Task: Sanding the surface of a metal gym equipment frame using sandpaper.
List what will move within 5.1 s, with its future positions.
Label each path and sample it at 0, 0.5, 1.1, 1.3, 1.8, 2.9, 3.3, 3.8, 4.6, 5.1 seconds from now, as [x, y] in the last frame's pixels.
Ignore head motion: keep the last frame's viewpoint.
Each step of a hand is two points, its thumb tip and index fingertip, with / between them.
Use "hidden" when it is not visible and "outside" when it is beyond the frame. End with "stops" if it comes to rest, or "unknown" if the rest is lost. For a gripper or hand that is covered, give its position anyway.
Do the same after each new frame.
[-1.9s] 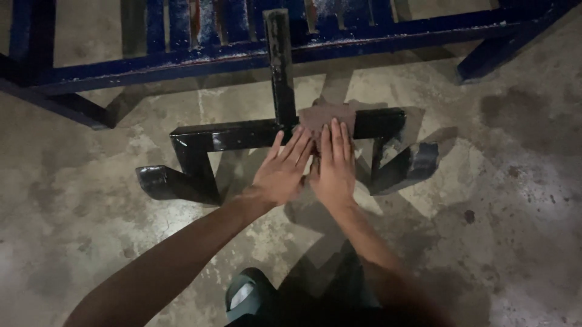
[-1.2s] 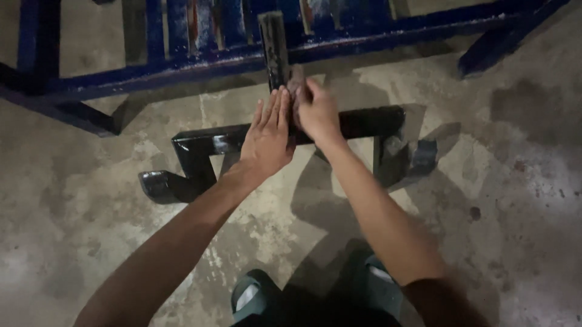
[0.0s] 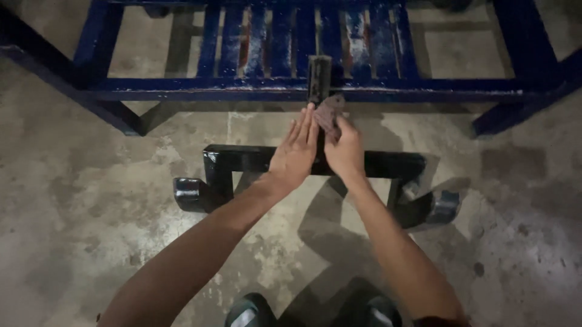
mauve-brown sanding cloth: [329, 114] [329, 130] [372, 156] [380, 159] [411, 167] [412, 180] [411, 181] [416, 178] [439, 215] [419, 240]
left hand: [302, 144]/[312, 114] [302, 147]/[314, 115] [337, 177]/[355, 153] [340, 176]/[357, 150] [344, 175]/[360, 155] [382, 206]/[401, 173] [400, 217]/[414, 187] [410, 217]/[421, 191] [403, 224]/[418, 199] [411, 230]/[436, 194]
right hand: [330, 129]/[330, 109] [331, 143]/[329, 125] [382, 169]/[366, 157] [391, 171]/[376, 154] [427, 186]/[413, 166] [443, 201]/[421, 184] [462, 201]/[421, 188] [442, 191]/[431, 181] [430, 241]/[438, 219] [418, 248]/[418, 232]

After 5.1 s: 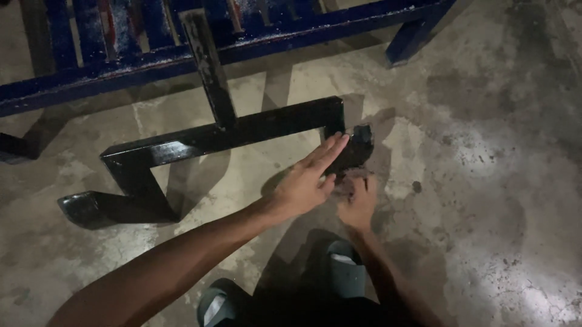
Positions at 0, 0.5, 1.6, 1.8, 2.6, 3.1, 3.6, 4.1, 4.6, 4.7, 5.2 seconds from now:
mauve-brown sanding cloth: [349, 183] [347, 185] [325, 170] [341, 166] [366, 172] [365, 150] [348, 113] [323, 109] [257, 105] [249, 105] [186, 100]
left hand: [333, 177]/[344, 135] [329, 191]/[324, 153] [319, 176]/[316, 164] [325, 173]/[324, 151] [357, 201]/[353, 174] [377, 214]/[379, 167] [376, 208]/[371, 163] [357, 179]/[357, 133] [283, 145]/[267, 106] [268, 148]/[252, 111] [182, 138]/[175, 98]
right hand: [351, 190]/[347, 176] [339, 190]/[346, 177] [324, 200]/[325, 191] [329, 196]/[343, 176] [358, 179]/[370, 159] [366, 157]/[357, 152] [353, 125]/[351, 117] [342, 96]/[320, 82] [273, 113]/[270, 111] [267, 120]/[266, 115] [197, 116]/[188, 90]

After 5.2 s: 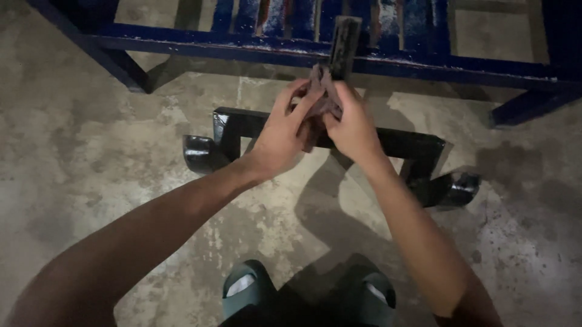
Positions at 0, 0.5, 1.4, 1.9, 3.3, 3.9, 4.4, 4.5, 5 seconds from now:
mauve-brown sanding cloth: [323, 94] [302, 130] [281, 115] [214, 118] [212, 158] [190, 144] [205, 131] [226, 126] [327, 118]
left hand: [302, 125]/[319, 90] [301, 144]/[298, 120] [272, 115]/[271, 109] [208, 129]/[208, 120] [203, 172]/[211, 170] [185, 162]/[190, 159] [189, 150]/[183, 130] [209, 147]/[205, 125] [318, 124]/[324, 107]
right hand: [324, 111]/[326, 86] [314, 129]/[305, 111] [282, 125]/[278, 114] [220, 117]/[208, 99] [216, 155]/[216, 155] [188, 139]/[195, 138] [220, 145]/[209, 119] [244, 141]/[235, 116] [332, 133]/[333, 113]

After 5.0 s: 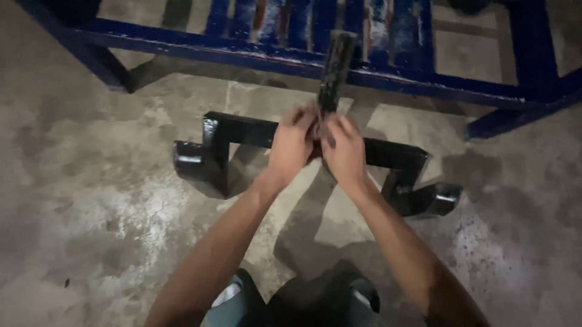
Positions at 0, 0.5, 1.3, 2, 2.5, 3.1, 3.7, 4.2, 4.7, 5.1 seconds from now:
mauve-brown sanding cloth: [319, 127] [326, 92] [327, 133] [327, 152] [317, 153] [347, 150] [354, 167] [367, 135] [333, 123] [332, 152]
left hand: [311, 133]/[317, 116] [314, 120]/[322, 95] [315, 143]/[324, 126] [309, 137]/[308, 128] [307, 128]/[313, 115] [315, 149]/[318, 139] [315, 167]/[332, 151] [283, 125]/[277, 124] [324, 139]/[343, 126] [313, 141]/[322, 137]
right hand: [324, 142]/[325, 123] [336, 115]/[335, 93] [330, 149]/[336, 132] [348, 134]/[351, 136] [331, 150]/[331, 144] [366, 118]/[356, 119] [398, 136]/[376, 141] [449, 106]/[441, 98] [336, 147]/[341, 102] [360, 139]/[360, 116]

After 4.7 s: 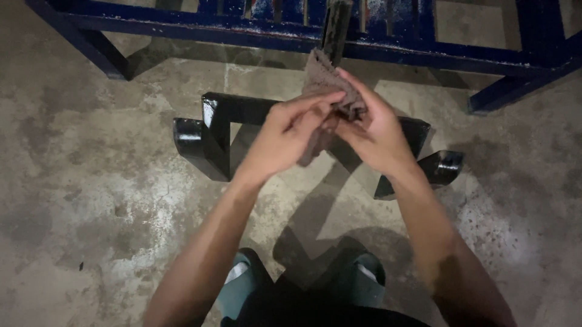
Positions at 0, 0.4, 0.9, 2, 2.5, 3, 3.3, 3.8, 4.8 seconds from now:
mauve-brown sanding cloth: [329, 94] [330, 126] [311, 124] [325, 101] [316, 153] [309, 172] [312, 184] stops
black metal gym equipment frame: [321, 117] [321, 117] [321, 117] [321, 117] [321, 117] [321, 117] [321, 117] [319, 123] [324, 140]
left hand: [322, 114]/[340, 99] [312, 117]/[321, 114] [306, 132]/[306, 88] [296, 104]/[283, 88] [302, 140]/[291, 129] [289, 164]/[281, 146] [301, 126]/[299, 119] [331, 86]/[320, 75] [334, 106]/[316, 70]
right hand: [335, 121]/[337, 75] [359, 113]/[358, 89] [332, 122]/[318, 122] [344, 109]/[347, 89] [333, 141]/[339, 127] [329, 168]/[339, 153] [339, 126]/[340, 124] [337, 87]/[337, 73] [330, 84]/[333, 72]

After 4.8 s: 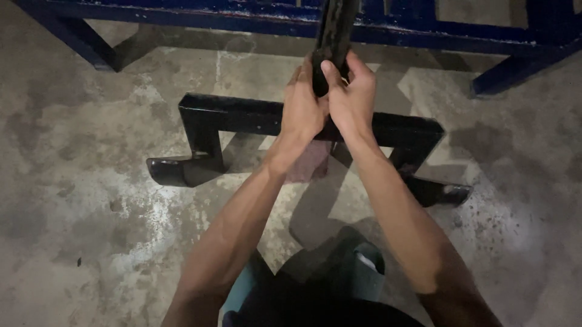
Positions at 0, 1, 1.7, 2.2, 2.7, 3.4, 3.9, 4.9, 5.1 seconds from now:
black metal gym equipment frame: [318, 124] [333, 98] [333, 124] [327, 162] [319, 171] [311, 173] [318, 179] [311, 105] [311, 97]
left hand: [330, 88]/[310, 50] [337, 73]/[315, 23] [352, 110]/[317, 79] [355, 161]/[325, 115] [342, 166]/[342, 112] [357, 171]/[331, 105] [351, 144]/[306, 110] [338, 72]/[302, 47] [339, 57]/[302, 28]
right hand: [325, 64]/[329, 51] [343, 57]/[352, 26] [348, 91]/[346, 68] [354, 132]/[350, 116] [354, 135]/[349, 119] [358, 124]/[357, 111] [350, 115]/[342, 97] [318, 57]/[322, 27] [321, 39]/[325, 16]

